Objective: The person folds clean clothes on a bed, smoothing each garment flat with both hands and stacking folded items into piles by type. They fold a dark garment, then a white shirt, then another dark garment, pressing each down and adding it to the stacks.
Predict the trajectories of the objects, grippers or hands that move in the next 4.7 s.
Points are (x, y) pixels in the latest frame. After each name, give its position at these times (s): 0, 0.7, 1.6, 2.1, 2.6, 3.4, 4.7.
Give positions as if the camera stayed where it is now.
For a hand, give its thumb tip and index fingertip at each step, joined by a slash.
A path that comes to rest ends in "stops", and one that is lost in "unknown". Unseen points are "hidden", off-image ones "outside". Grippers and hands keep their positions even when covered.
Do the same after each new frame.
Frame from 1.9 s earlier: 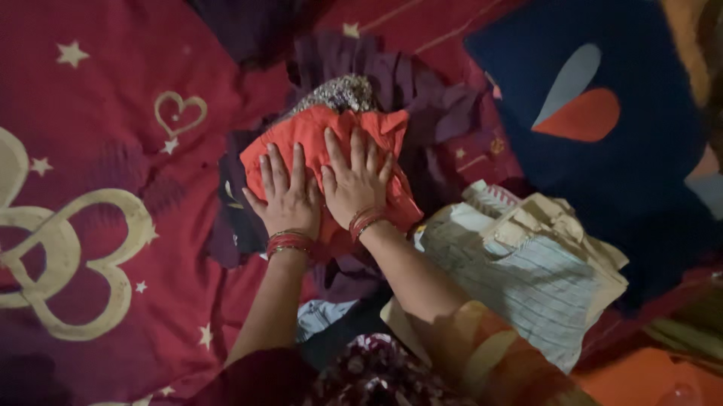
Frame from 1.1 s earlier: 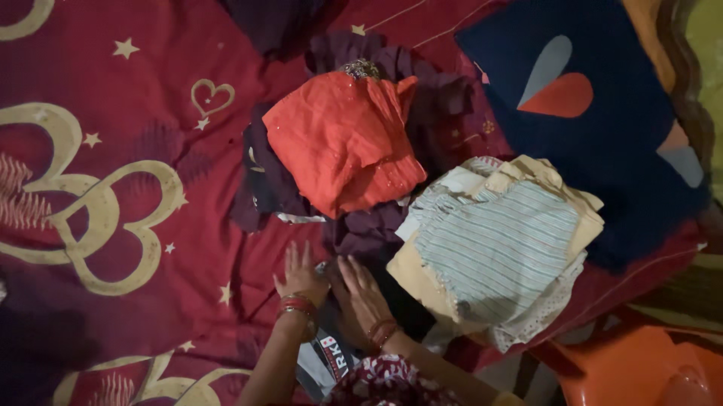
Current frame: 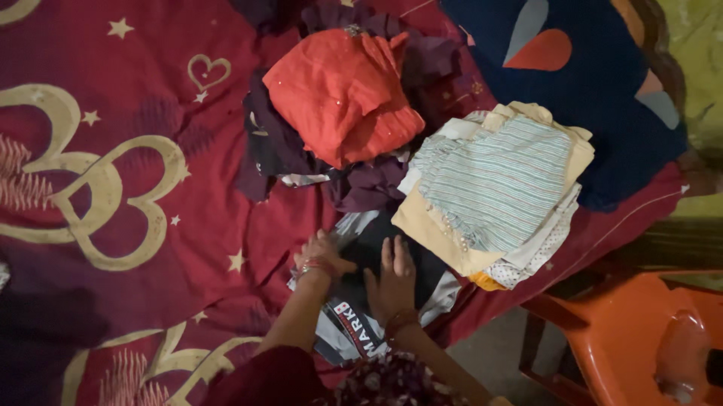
stack of folded black and grey underwear: (378, 282) (374, 282) (315, 261) (340, 257) (323, 236) (310, 68) (306, 88)
left hand: (356, 269)/(324, 232) (348, 285)/(315, 240) (282, 244)/(298, 233) (235, 266)/(268, 256) (232, 243)/(241, 234) (281, 44)/(202, 41) (302, 89)/(300, 48)
right hand: (370, 270)/(393, 240) (389, 254)/(417, 224) (359, 272)/(340, 231) (394, 240)/(391, 206) (386, 225)/(380, 206) (321, 40)/(353, 7) (333, 85)/(303, 42)

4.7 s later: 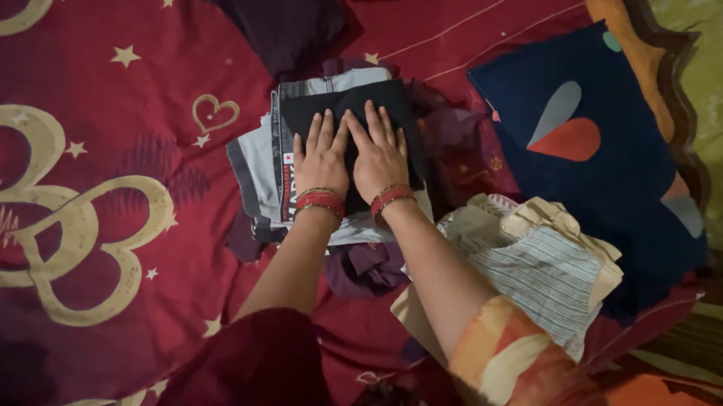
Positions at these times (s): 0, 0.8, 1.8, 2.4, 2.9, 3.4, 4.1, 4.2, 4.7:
stack of folded black and grey underwear: (341, 152) (331, 164) (328, 168) (360, 165) (341, 163) stops
left hand: (337, 152)/(342, 116) (309, 190)/(300, 148) (335, 154)/(309, 128) (391, 175)/(347, 141) (382, 169)/(379, 132) (380, 169)/(375, 133) (361, 158)/(357, 124) (349, 146)/(349, 108) (303, 28)/outside
right hand: (368, 153)/(347, 112) (339, 155)/(337, 122) (357, 127)/(406, 112) (405, 142)/(427, 133) (395, 168)/(406, 128) (388, 158)/(402, 125) (367, 150)/(381, 115) (358, 140)/(364, 100) (312, 23)/outside

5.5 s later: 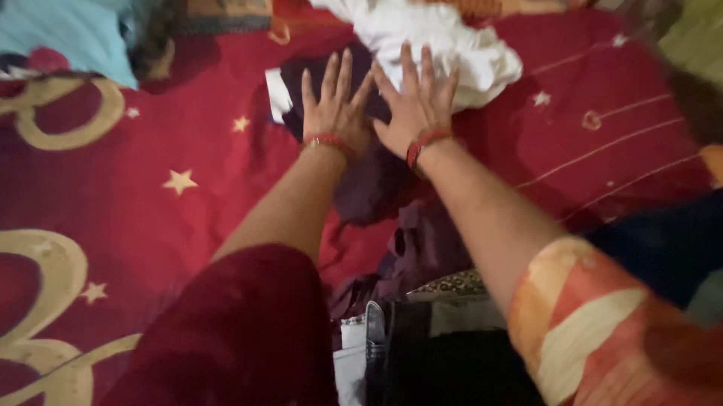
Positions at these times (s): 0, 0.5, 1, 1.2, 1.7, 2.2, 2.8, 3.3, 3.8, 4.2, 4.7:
white garment: (446, 47) (406, 71) (395, 141) (282, 200) (185, 371) outside outside outside hidden hidden hidden
dark purple garment: (359, 135) (308, 113) (297, 144) (158, 215) outside outside outside outside hidden hidden hidden
left hand: (371, 123)/(371, 62) (344, 138)/(311, 65) (364, 221)/(293, 170) (285, 295)/(189, 262) outside outside outside outside outside outside outside
right hand: (373, 128)/(376, 63) (321, 105)/(336, 59) (320, 208)/(321, 160) (234, 289)/(227, 226) outside outside outside outside unknown

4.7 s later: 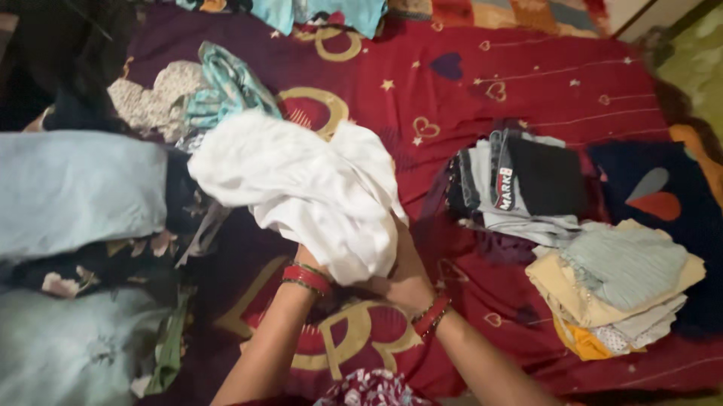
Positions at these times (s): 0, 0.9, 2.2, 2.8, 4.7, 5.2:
white garment: (311, 192) (383, 264) (395, 272) (400, 270) (402, 49) (370, 193)
left hand: (353, 242)/(349, 220) (362, 287)/(356, 269) (377, 242)/(381, 225) (344, 273)/(326, 272) outside (263, 160)/(238, 163)
right hand: (354, 277)/(380, 211) (388, 238)/(378, 230) (399, 241)/(387, 208) (478, 228)/(490, 221) outside (471, 151)/(476, 143)

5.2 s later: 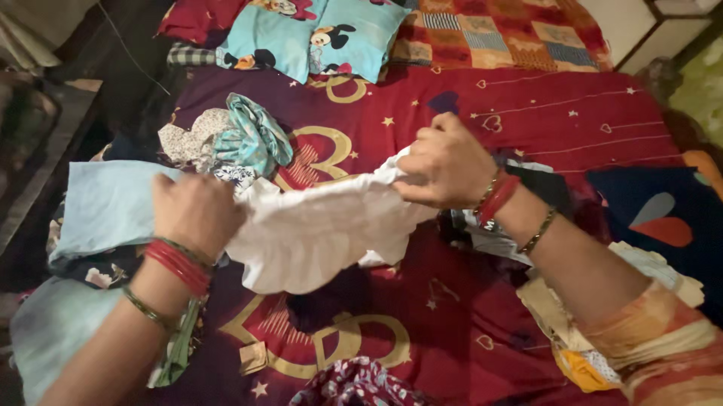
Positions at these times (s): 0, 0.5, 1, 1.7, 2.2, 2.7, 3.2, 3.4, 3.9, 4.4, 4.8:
white garment: (322, 226) (338, 246) (340, 206) (358, 250) (349, 251) (365, 246) (334, 253) (332, 236) (328, 222) (359, 141) (331, 169)
left hand: (238, 206)/(219, 210) (329, 258)/(322, 229) (264, 191)/(286, 186) (289, 245)/(315, 227) (292, 251)/(323, 215) (326, 285)/(372, 281) (307, 247)/(314, 202) (326, 247)/(316, 195) (360, 266)/(315, 167) (357, 201)/(284, 130) (316, 179)/(278, 142)
right hand: (394, 182)/(404, 176) (374, 194)/(394, 180) (396, 139)/(411, 126) (424, 228)/(401, 223) (416, 234)/(382, 223) (421, 201)/(400, 189) (371, 245)/(342, 237) (355, 219)/(352, 194) (328, 217)/(337, 168) (359, 126)/(394, 74) (335, 174)/(353, 136)

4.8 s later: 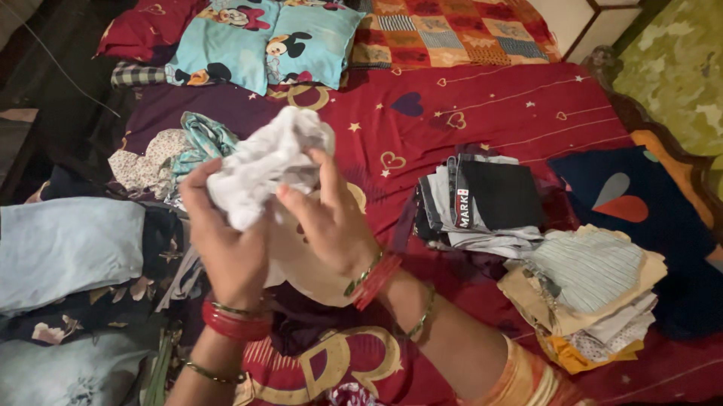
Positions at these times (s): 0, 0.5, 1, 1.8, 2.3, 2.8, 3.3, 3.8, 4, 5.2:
white garment: (282, 186) (296, 191) (276, 137) (264, 133) (301, 151) (283, 133) (335, 152) (334, 122) (334, 100) (302, 249)
left hand: (268, 198)/(222, 164) (323, 244)/(272, 210) (211, 186)/(193, 156) (149, 171)/(127, 147) (197, 204)/(190, 195) (181, 184)/(151, 175) (267, 225)/(247, 219) (220, 132)/(201, 121) (170, 112)/(156, 97) (390, 270)/(381, 266)
right hand: (286, 192)/(303, 150) (313, 159)/(291, 108) (346, 91)/(319, 61) (347, 83)/(370, 24) (377, 49)/outside (401, 64)/(411, 6) (418, 58)/outside (496, 46)/outside (498, 70)/outside (383, 251)/(386, 247)

